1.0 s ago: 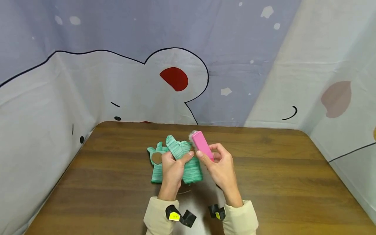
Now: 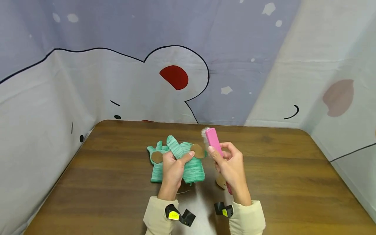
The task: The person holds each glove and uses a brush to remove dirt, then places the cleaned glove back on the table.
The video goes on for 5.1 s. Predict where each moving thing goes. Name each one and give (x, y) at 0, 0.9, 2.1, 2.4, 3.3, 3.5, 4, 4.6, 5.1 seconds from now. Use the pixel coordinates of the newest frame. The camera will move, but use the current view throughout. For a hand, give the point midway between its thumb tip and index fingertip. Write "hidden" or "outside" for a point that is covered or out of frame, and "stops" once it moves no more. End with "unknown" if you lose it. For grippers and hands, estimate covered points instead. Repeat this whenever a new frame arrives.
pink cleaning brush: (217, 148) (212, 149) (205, 149) (208, 148) (211, 148) (208, 148) (220, 149) (215, 148) (209, 150)
right hand: (212, 148) (210, 149) (200, 151) (205, 149) (207, 150) (204, 151) (215, 151) (209, 148) (204, 150)

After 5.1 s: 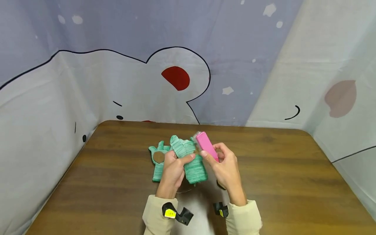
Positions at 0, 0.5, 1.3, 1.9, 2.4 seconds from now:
pink cleaning brush: (210, 149) (225, 149) (225, 148) (222, 149) (217, 151)
left hand: (194, 151) (198, 155) (192, 152) (183, 152) (185, 153)
right hand: (205, 150) (221, 150) (221, 148) (217, 149) (213, 151)

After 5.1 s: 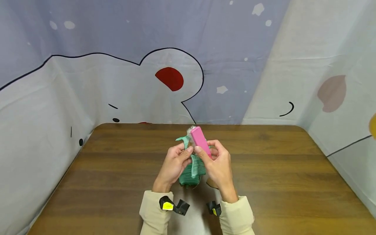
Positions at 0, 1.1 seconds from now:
pink cleaning brush: (203, 146) (222, 141)
right hand: (199, 146) (218, 140)

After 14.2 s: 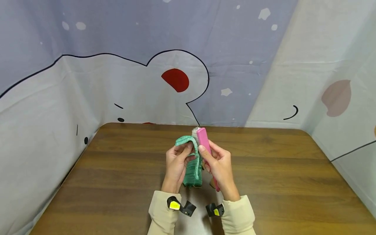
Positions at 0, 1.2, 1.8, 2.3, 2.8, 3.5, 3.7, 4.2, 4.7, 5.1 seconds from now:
pink cleaning brush: (206, 147) (203, 148) (211, 147) (205, 148) (203, 148) (216, 147) (224, 146) (203, 147) (201, 148) (209, 146)
green knit glove: (196, 151) (190, 154) (188, 155) (186, 151) (186, 152) (188, 156) (186, 154) (187, 153) (186, 154) (190, 157)
left hand: (191, 143) (189, 146) (188, 143) (192, 146) (189, 143) (188, 145) (187, 145) (191, 145) (191, 148) (197, 151)
right hand: (202, 142) (199, 145) (206, 143) (200, 146) (199, 146) (211, 145) (218, 143) (198, 145) (198, 146) (207, 143)

